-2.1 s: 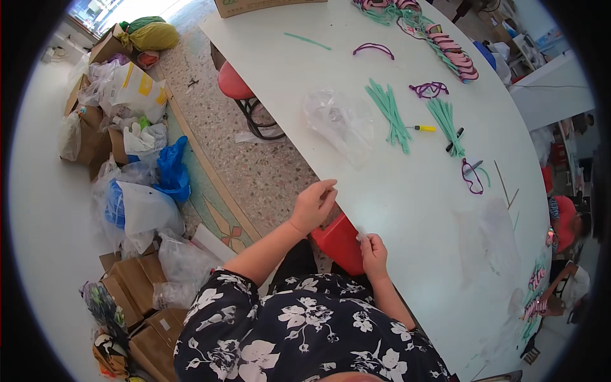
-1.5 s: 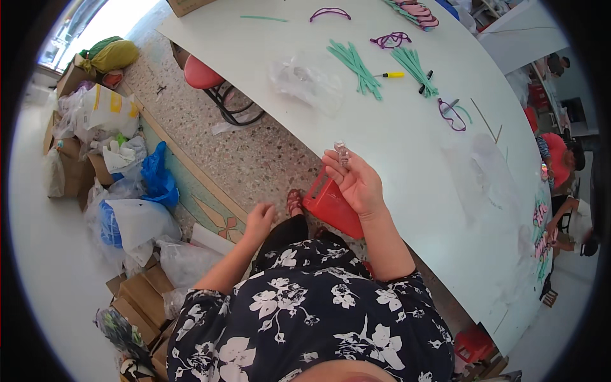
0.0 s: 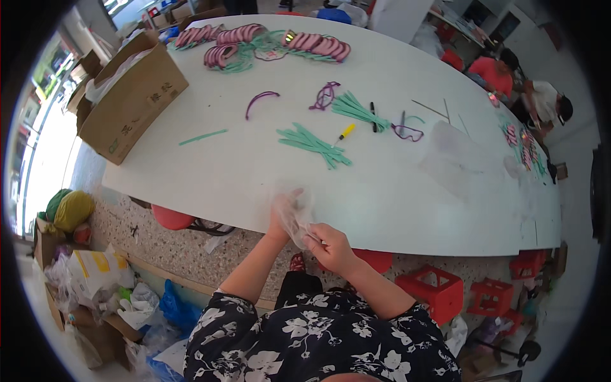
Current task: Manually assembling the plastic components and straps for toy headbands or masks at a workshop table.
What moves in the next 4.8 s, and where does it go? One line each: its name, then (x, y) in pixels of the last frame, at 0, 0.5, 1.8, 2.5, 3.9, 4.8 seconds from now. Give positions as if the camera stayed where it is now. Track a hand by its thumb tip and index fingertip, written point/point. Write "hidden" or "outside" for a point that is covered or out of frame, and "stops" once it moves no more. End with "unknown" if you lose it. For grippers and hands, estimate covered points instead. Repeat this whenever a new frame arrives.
small clear plastic bag: (296, 215) (351, 270) (418, 211) (443, 205) (511, 218) (511, 218)
large translucent plastic bag: (451, 159) (451, 159) (451, 159) (451, 162) (507, 187) (498, 182)
left hand: (307, 211)/(298, 194) (362, 258)/(357, 244) (428, 196)/(424, 183) (445, 192)/(443, 186) (500, 210)/(507, 193) (505, 183)/(505, 173)
right hand: (309, 240)/(307, 224) (381, 294)/(382, 285) (465, 281)/(464, 278) (504, 229)/(515, 230) (511, 202)/(509, 205) (484, 178)/(483, 174)

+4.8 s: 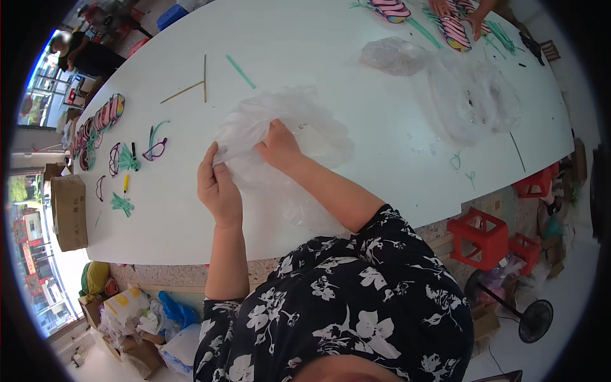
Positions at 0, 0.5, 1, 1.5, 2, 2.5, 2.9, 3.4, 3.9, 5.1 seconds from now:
left hand: (216, 166)/(213, 146) (215, 149)/(213, 132) (217, 156)/(215, 139) (224, 155)/(223, 138) (221, 156)/(221, 140) (222, 151)/(222, 134) (222, 158)/(222, 141) (236, 163)/(236, 147) (233, 162)/(232, 146) (226, 158)/(226, 142)
right hand: (254, 140)/(260, 129) (404, 143)/(420, 135) (404, 139)/(407, 143) (399, 137)/(398, 150) (297, 138)/(300, 137) (385, 150)/(396, 141) (352, 164)/(361, 166) (325, 167)/(340, 170) (324, 158)/(324, 151) (340, 193)/(335, 186)

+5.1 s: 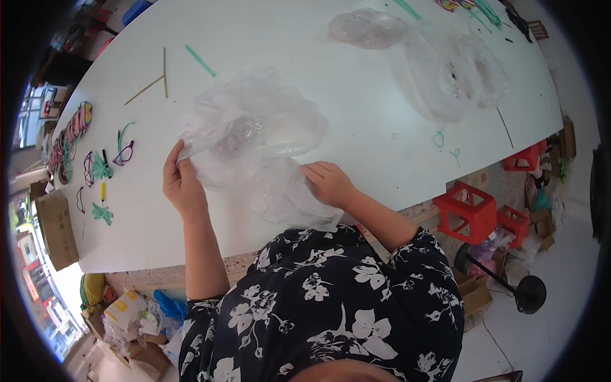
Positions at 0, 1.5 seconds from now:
small clear plastic bag: (284, 194) (259, 205)
large translucent plastic bag: (253, 126) (222, 136)
left hand: (183, 160)/(182, 143) (160, 173)/(155, 157)
right hand: (312, 181)/(306, 173) (236, 131)/(232, 116)

